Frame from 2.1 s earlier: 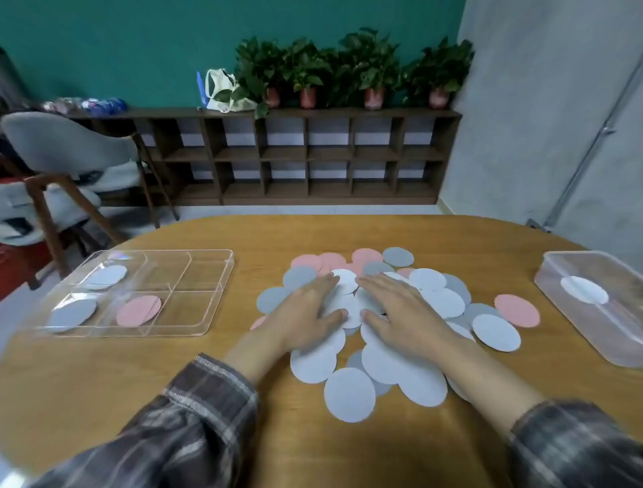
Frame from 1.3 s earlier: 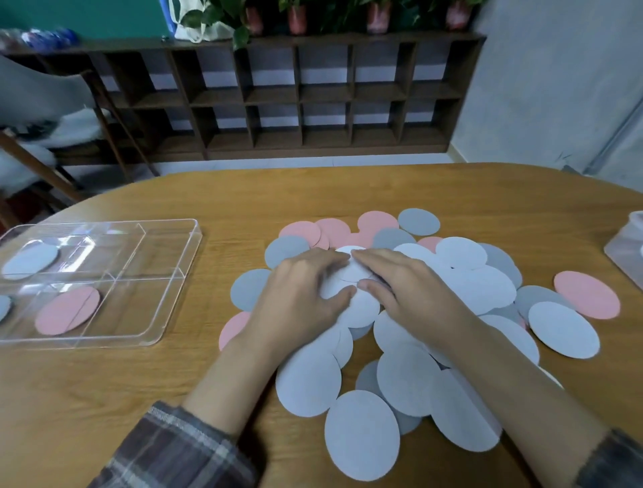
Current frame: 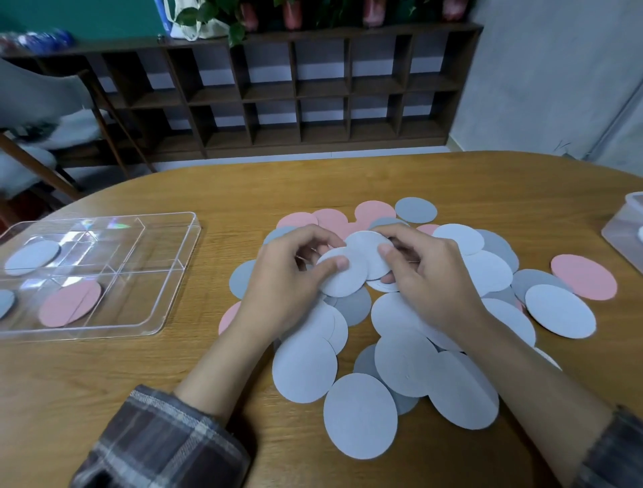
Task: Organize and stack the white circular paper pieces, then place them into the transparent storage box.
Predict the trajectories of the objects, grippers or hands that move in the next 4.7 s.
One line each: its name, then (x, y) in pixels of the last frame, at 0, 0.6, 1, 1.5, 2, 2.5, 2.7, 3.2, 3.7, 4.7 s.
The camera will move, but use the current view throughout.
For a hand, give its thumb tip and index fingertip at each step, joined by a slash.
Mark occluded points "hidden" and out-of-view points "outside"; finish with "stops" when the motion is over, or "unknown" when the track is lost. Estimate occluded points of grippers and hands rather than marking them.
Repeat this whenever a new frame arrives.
stack of white paper circles: (369, 254) (369, 252) (371, 245) (355, 253) (354, 264) (352, 265) (351, 265) (349, 270) (355, 266) (348, 273)
white paper circle: hidden (335, 275) (325, 267) (347, 261) hidden hidden hidden hidden hidden hidden
white paper circle: hidden hidden hidden (309, 321) (306, 298) (309, 306) (320, 290) hidden hidden hidden
left hand: (343, 263)/(341, 253) (361, 290)/(338, 262) (341, 261)/(336, 269) (335, 249)/(322, 250) (327, 316)/(327, 287) (327, 296)/(315, 283) (331, 279)/(318, 268) (337, 278)/(313, 278) (327, 321)/(326, 301) (329, 292)/(313, 277)
right hand: (389, 244)/(369, 237) (384, 250)/(372, 240) (392, 239)/(376, 231) (379, 241)/(356, 239) (374, 256)/(358, 244) (374, 257)/(357, 246) (373, 254)/(352, 248) (366, 261)/(351, 248) (371, 257)/(357, 245) (364, 266)/(348, 239)

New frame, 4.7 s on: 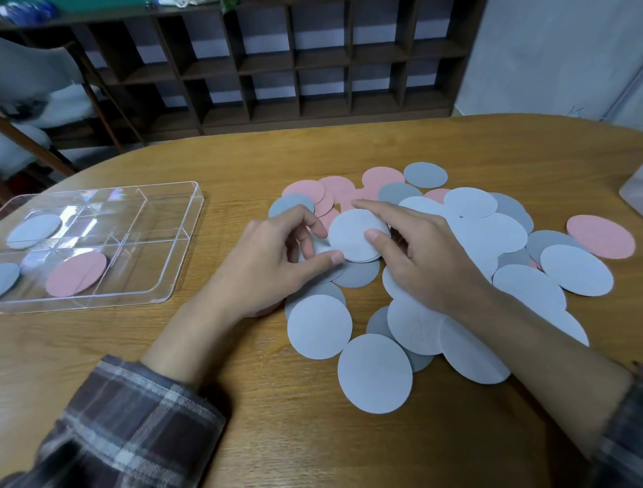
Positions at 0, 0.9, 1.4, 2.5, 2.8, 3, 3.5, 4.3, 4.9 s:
stack of white paper circles: (359, 235) (357, 233) (351, 234) (370, 221) (369, 223) (365, 222) (346, 232) (364, 230) (364, 228)
white paper circle: (320, 326) (327, 305) (346, 239) hidden hidden hidden hidden hidden hidden
white paper circle: (320, 256) (320, 256) (320, 256) (317, 260) (321, 255) (318, 240) (340, 243) hidden hidden
white paper circle: (375, 373) (375, 373) (375, 373) (375, 373) (375, 373) (375, 373) (375, 373) (374, 373) (361, 339)
left hand: (340, 255)/(323, 240) (339, 289)/(330, 277) (333, 234)/(321, 225) (341, 274)/(328, 242) (337, 260)/(330, 248) (318, 226)/(319, 240) (334, 235)/(330, 213) (388, 369)/(375, 318) (368, 332)/(361, 309)
right hand: (376, 228)/(358, 201) (381, 222)/(360, 199) (381, 216)/(348, 207) (389, 216)/(377, 204) (385, 218)/(373, 195) (384, 218)/(367, 195) (374, 221)/(345, 205) (380, 222)/(373, 214) (381, 220)/(373, 213)

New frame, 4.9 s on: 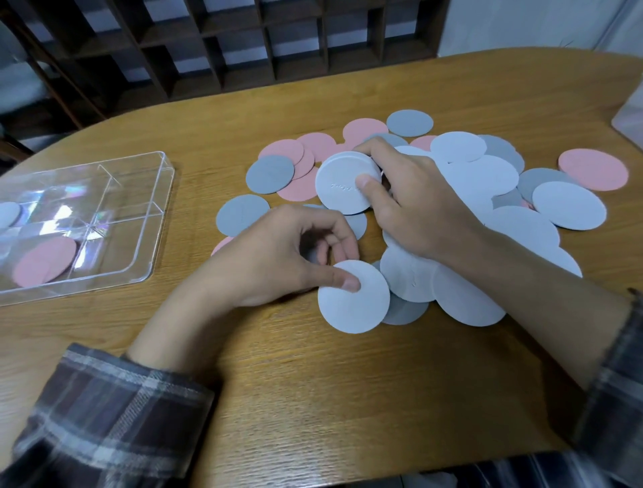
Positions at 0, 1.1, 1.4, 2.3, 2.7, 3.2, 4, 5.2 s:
stack of white paper circles: (348, 182) (329, 188) (332, 184) (444, 153) (420, 177) (404, 180) (424, 179) (423, 174)
white paper circle: (411, 273) (411, 273) (411, 273) (426, 265) (396, 219) (408, 179) hidden hidden
white paper circle: hidden hidden hidden (422, 235) (422, 235) (422, 235) (422, 235) (407, 188)
left hand: (360, 288)/(350, 265) (308, 183)/(310, 163) (307, 180)/(301, 196) (429, 271)/(418, 233) (375, 205)/(370, 201) (375, 174)/(375, 159) (407, 192)/(386, 180) (383, 180)/(386, 174)
right hand: (365, 172)/(356, 166) (357, 175)/(330, 152) (348, 182)/(337, 151) (471, 144)/(449, 138) (444, 170)/(417, 154) (440, 164)/(401, 152) (437, 179)/(421, 161) (443, 166)/(417, 132)

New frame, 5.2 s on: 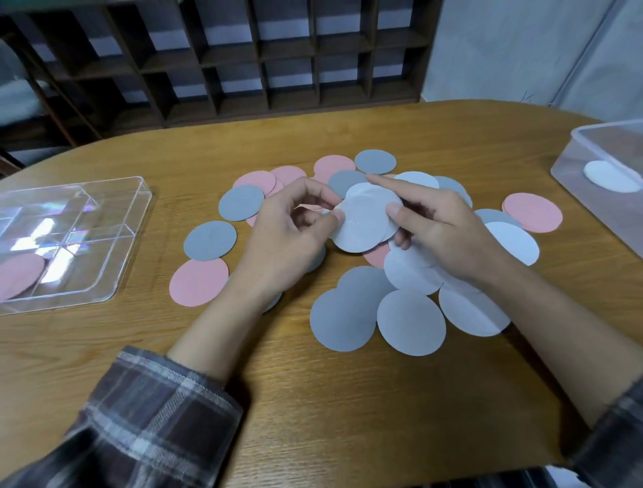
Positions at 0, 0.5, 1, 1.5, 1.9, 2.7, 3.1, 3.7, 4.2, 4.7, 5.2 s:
stack of white paper circles: (375, 211) (369, 221) (382, 210) (384, 210) (384, 209) (373, 219) (399, 195) (395, 193) (371, 214) (387, 204) (395, 195)
white paper circle: (411, 322) (411, 322) (410, 321) (389, 284) (369, 232) hidden hidden hidden hidden hidden hidden
white paper circle: hidden hidden (338, 219) (338, 219) (338, 219) (338, 219) (350, 221) (355, 223) (368, 222) hidden hidden
white paper circle: hidden hidden hidden hidden hidden hidden hidden hidden (337, 216) (346, 225) (356, 221)
left hand: (337, 215)/(339, 210) (345, 221)/(336, 220) (411, 325)/(395, 274) (386, 271)/(385, 257) (358, 223)/(353, 213) (348, 213)/(336, 211) (347, 240)/(341, 211) (336, 204)/(336, 211) (345, 219)/(348, 193) (354, 240)/(344, 217) (348, 214)/(332, 234)
right hand: (391, 205)/(370, 174) (383, 217)/(366, 187) (397, 207)/(380, 187) (396, 206)/(379, 185) (394, 206)/(374, 167) (383, 215)/(371, 180) (411, 196)/(400, 176) (409, 195)/(391, 166) (384, 208)/(373, 176) (392, 206)/(387, 190) (401, 195)/(396, 169)

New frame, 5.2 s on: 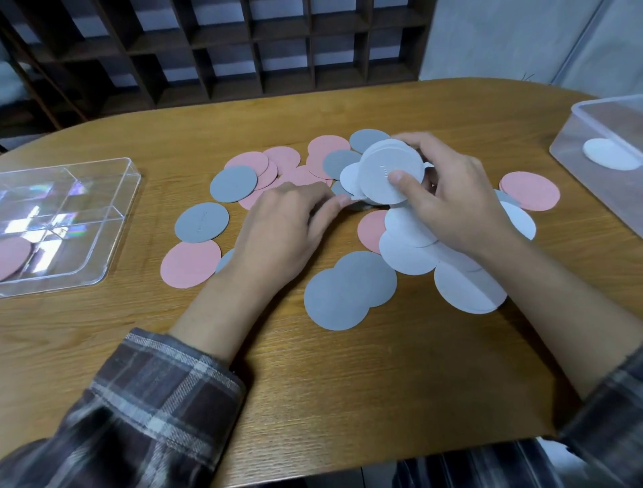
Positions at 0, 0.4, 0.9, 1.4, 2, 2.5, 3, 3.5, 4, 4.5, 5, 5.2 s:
stack of white paper circles: (390, 173) (381, 177) (357, 194) (357, 200) (357, 195) (353, 201) (304, 241) (24, 226) outside outside (11, 202) (11, 202)
white paper circle: (350, 200) (337, 206) (354, 203) hidden hidden hidden hidden hidden hidden hidden hidden hidden
left hand: (341, 193)/(326, 215) (324, 176)/(316, 194) (343, 195)/(342, 173) (337, 195)/(334, 191) (339, 195)/(327, 161) (332, 207)/(338, 191) (282, 252)/(281, 235) outside outside outside outside outside
right hand: (396, 174)/(391, 147) (394, 178)/(380, 143) (387, 182)/(359, 149) (368, 197)/(361, 151) (368, 200)/(364, 151) (367, 203)/(355, 182) (322, 244)/(317, 218) (48, 224)/(46, 198) outside (7, 186)/(28, 177) (7, 183)/(16, 163) (44, 178)/(47, 156)

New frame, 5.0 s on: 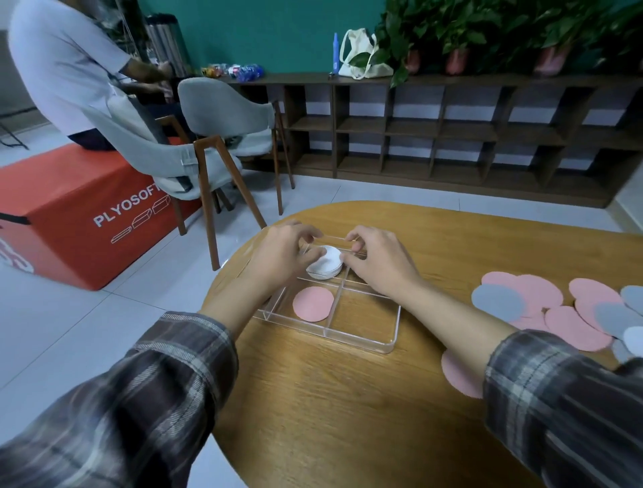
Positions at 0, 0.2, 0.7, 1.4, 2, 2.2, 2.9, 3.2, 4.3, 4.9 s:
left hand: (324, 249)/(320, 238) (363, 257)/(359, 241) (533, 320)/(536, 298) outside outside outside outside outside outside outside
right hand: (342, 254)/(347, 240) (381, 264)/(384, 248) (582, 338)/(580, 313) outside outside outside outside outside outside outside

